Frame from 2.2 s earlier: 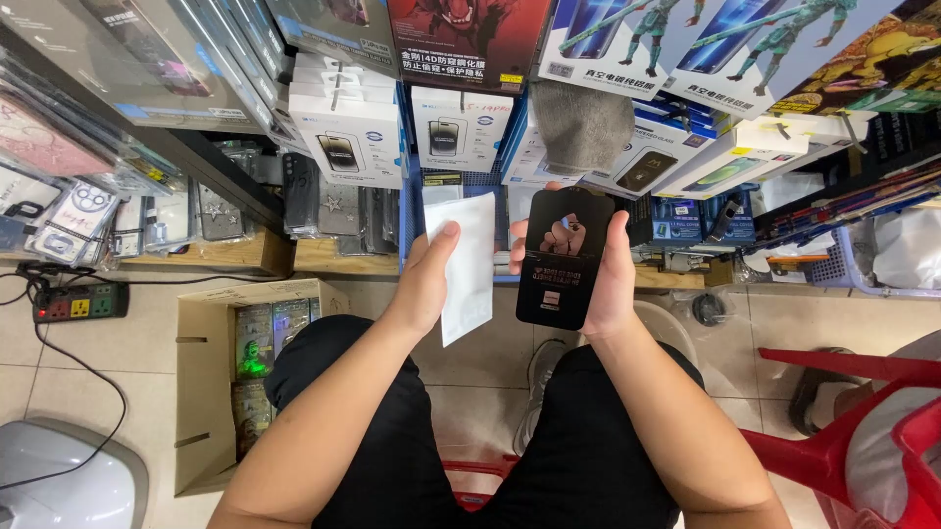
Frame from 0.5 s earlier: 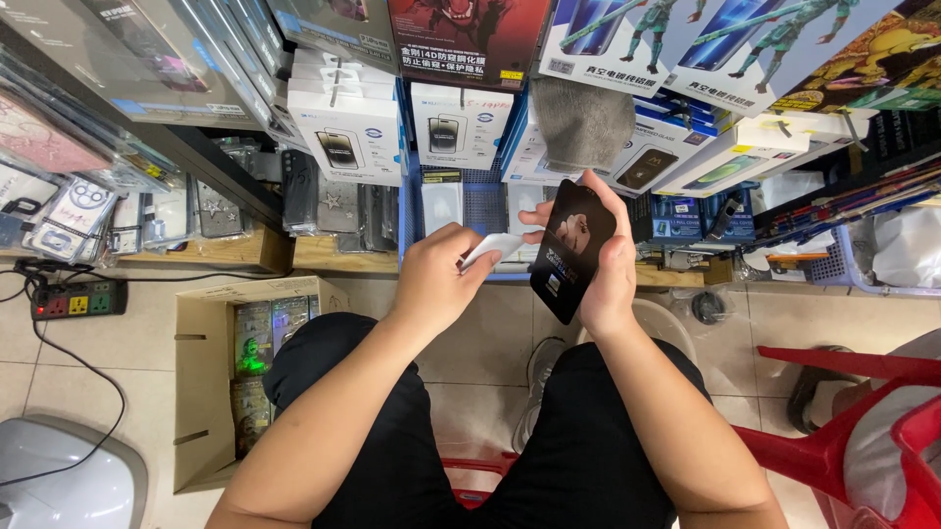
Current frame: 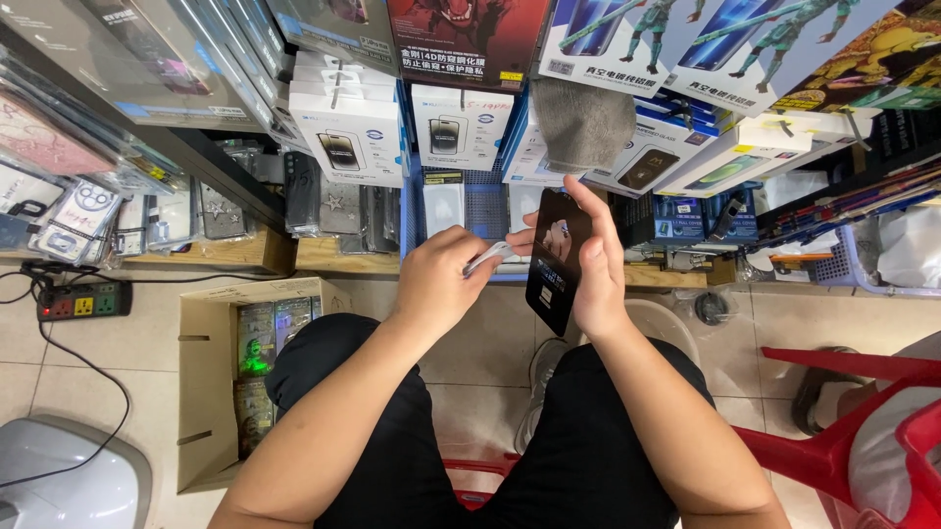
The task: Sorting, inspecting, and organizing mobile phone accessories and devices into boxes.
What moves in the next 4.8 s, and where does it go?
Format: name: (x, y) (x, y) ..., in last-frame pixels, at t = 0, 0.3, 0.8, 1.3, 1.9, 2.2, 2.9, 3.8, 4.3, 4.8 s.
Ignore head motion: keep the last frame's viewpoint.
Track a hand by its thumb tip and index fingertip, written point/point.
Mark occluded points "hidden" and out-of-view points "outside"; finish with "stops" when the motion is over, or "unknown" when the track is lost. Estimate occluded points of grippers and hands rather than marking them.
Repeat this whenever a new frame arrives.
white paper sleeve: (488, 257) (489, 260) (489, 262) (485, 276) (484, 265) (491, 268) (490, 304) (496, 293) (482, 272) (470, 264)
black screen protector with brown gorilla print: (557, 260) (561, 260) (565, 261) (586, 221) (550, 234) (523, 250) (504, 240) hidden hidden hidden
left hand: (492, 257)/(488, 258) (493, 261)/(488, 260) (489, 262)/(491, 256) (496, 248)/(496, 251) (497, 254)/(507, 251) (506, 262)/(514, 255) (501, 251)/(502, 260) (514, 264)/(512, 256) (477, 231)/(477, 234) (439, 209)/(457, 229)
right hand: (604, 242)/(572, 181) (609, 232)/(579, 176) (613, 228)/(581, 174) (665, 198)/(635, 170) (631, 195)/(622, 189) (586, 209)/(605, 191) (518, 268)/(517, 225) (511, 264)/(511, 235) (479, 292)/(477, 281) (453, 322)/(456, 342)

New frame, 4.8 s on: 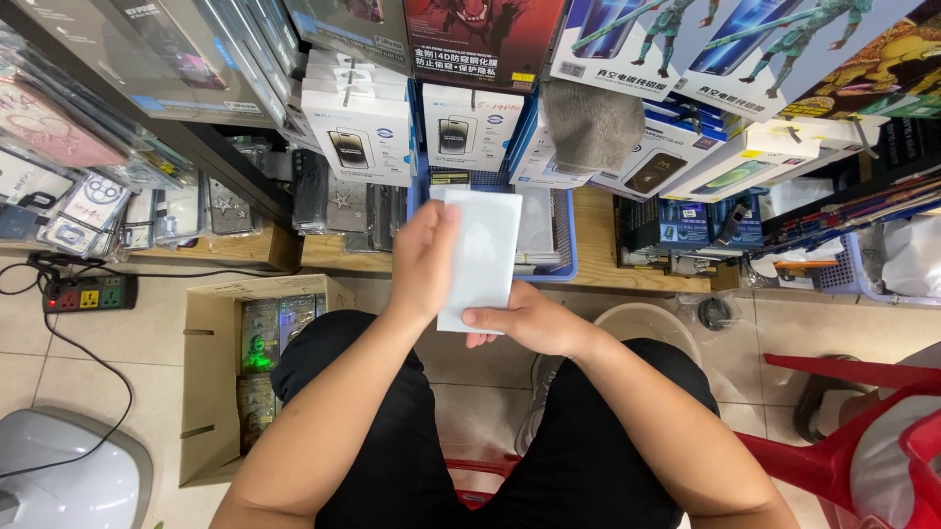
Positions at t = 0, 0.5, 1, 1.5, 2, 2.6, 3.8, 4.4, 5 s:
white paper sleeve: (478, 262) (524, 288) (495, 301) (437, 250) (424, 239) (454, 238) (439, 194) (449, 194) (455, 212)
slim dark stick-shaped device: (729, 222) (729, 222) (729, 222) (729, 222) (729, 222) (729, 222) (729, 222) (729, 222) (729, 245)
left hand: (449, 205)/(466, 227) (518, 258)/(496, 281) (497, 243)/(483, 271) (400, 183)/(408, 217) (369, 170)/(388, 207) (379, 172)/(388, 175) (446, 184)/(447, 185) (446, 188)/(447, 187) (481, 230)/(478, 228)
right hand: (460, 319)/(463, 338) (547, 236)/(541, 262) (528, 238)/(520, 272) (446, 297)/(443, 332) (450, 300)/(440, 326) (479, 253)/(479, 260) (447, 216)/(464, 176) (441, 218)/(472, 182) (667, 227)/(682, 231)

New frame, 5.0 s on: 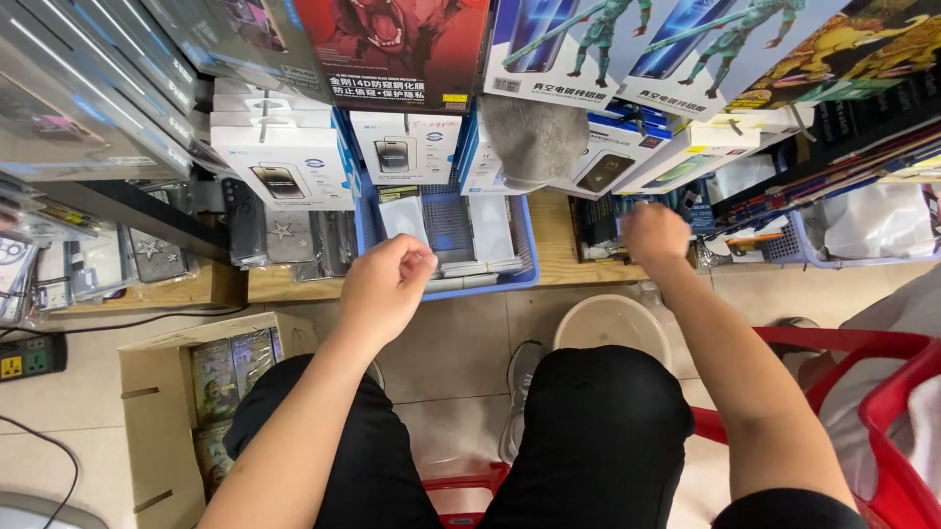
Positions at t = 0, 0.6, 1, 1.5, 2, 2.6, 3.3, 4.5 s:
white paper sleeve: (491, 229) (491, 229) (491, 229) (521, 265) (472, 275) (425, 337) (417, 378) (467, 252)
slim dark stick-shaped device: (684, 235) (687, 262) hidden hidden hidden hidden hidden hidden
left hand: (432, 263)/(429, 260) (486, 244)/(470, 236) (485, 245)/(467, 247) (512, 289)/(510, 291) (469, 326)/(464, 277) (414, 354)/(463, 299) (401, 397)/(435, 370) (414, 223)/(512, 247)
right hand: (623, 226)/(637, 228) (698, 280)/(685, 284) outside outside outside outside outside (681, 215)/(709, 211)

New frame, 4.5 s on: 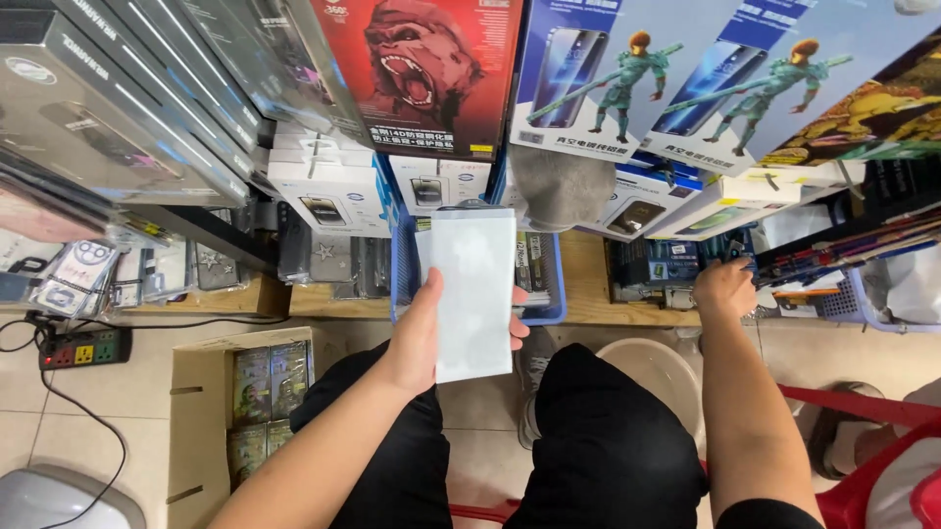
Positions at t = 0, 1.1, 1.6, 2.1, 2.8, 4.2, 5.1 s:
white paper sleeve: (473, 295) (478, 312) (495, 375) (520, 425) (492, 449) (417, 381) (452, 431)
black screen protector with white gorilla print: (473, 209) (482, 222) (524, 271) (568, 299) (511, 344) (439, 327) (477, 363)
left hand: (425, 265)/(521, 292) (422, 259)/(528, 282) (493, 331)/(551, 328) (527, 385)/(589, 370) (478, 309)/(561, 341) (387, 252)/(478, 262) (453, 287)/(519, 313)
right hand: (719, 262)/(750, 260) (476, 351)/(464, 359) (577, 293)/(533, 265) (643, 244)/(561, 223) (575, 241)/(512, 244) (457, 512)/(409, 428) (527, 361)/(508, 268)

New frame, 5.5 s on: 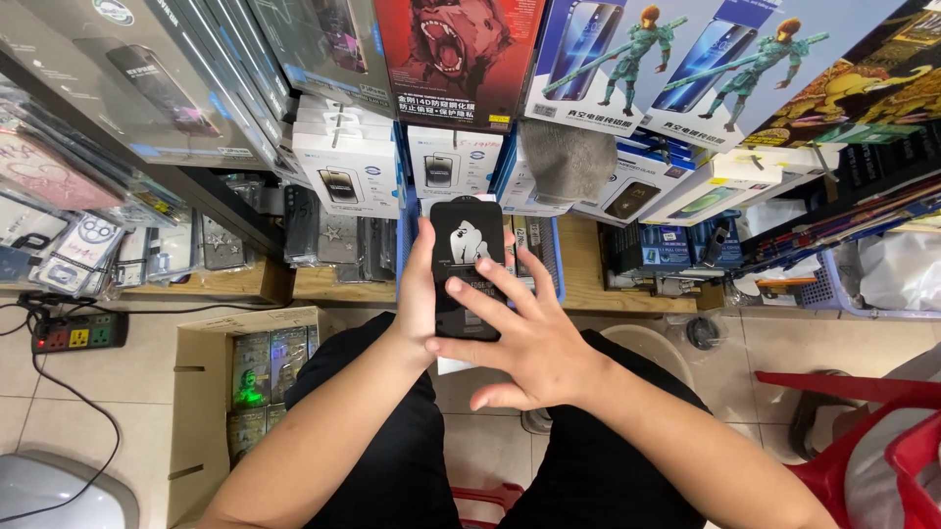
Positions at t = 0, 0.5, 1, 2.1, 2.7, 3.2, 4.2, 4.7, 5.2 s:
white paper sleeve: (456, 356) (475, 380) (467, 362) (475, 383) (474, 358) (470, 377) (484, 378) (480, 369) (453, 323)
black screen protector with white gorilla print: (468, 270) (500, 311) (481, 278) (502, 310) (476, 274) (485, 293) (501, 298) (496, 287) (435, 239)
left hand: (418, 210)/(508, 225) (485, 239)/(540, 272) (442, 214)/(514, 225) (478, 244)/(537, 273) (441, 216)/(504, 232) (455, 221)/(526, 236) (466, 236)/(536, 253) (464, 224)/(515, 231) (382, 193)/(443, 186)
right hand: (470, 416)/(427, 350) (532, 312)/(505, 238) (492, 377)/(463, 295) (518, 331)/(483, 257) (492, 327)/(492, 324) (485, 384)/(445, 312) (538, 303)/(539, 211) (546, 294)/(532, 213) (521, 345)/(480, 270)

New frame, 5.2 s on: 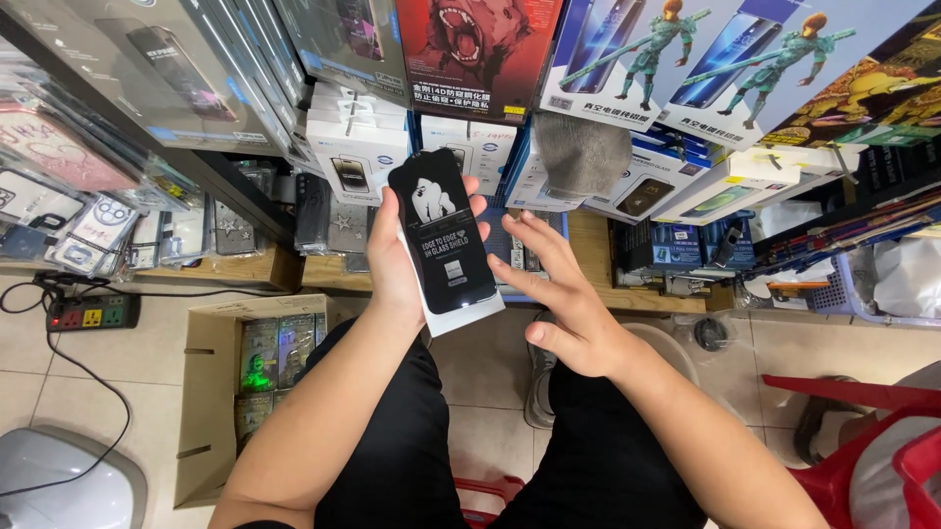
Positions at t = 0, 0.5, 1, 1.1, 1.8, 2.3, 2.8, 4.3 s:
white paper sleeve: (460, 314) (448, 311) (459, 318) (461, 316) (461, 317) (459, 313) (498, 302) (493, 272)
black screen protector with white gorilla print: (444, 231) (445, 228) (455, 239) (451, 238) (457, 238) (480, 255) (536, 271) (514, 314)
left hand: (393, 183)/(454, 178) (384, 183)/(411, 144) (392, 191)/(421, 157) (385, 192)/(419, 158) (395, 193)/(427, 164) (440, 207)/(451, 170) (547, 323)/(544, 227) (505, 266)/(548, 223)
right hand: (528, 338)/(489, 262) (496, 389)/(463, 309) (498, 395)/(467, 317) (507, 386)/(477, 306) (506, 387)/(481, 307) (515, 418)/(477, 343) (550, 357)/(518, 277) (521, 347)/(512, 256)

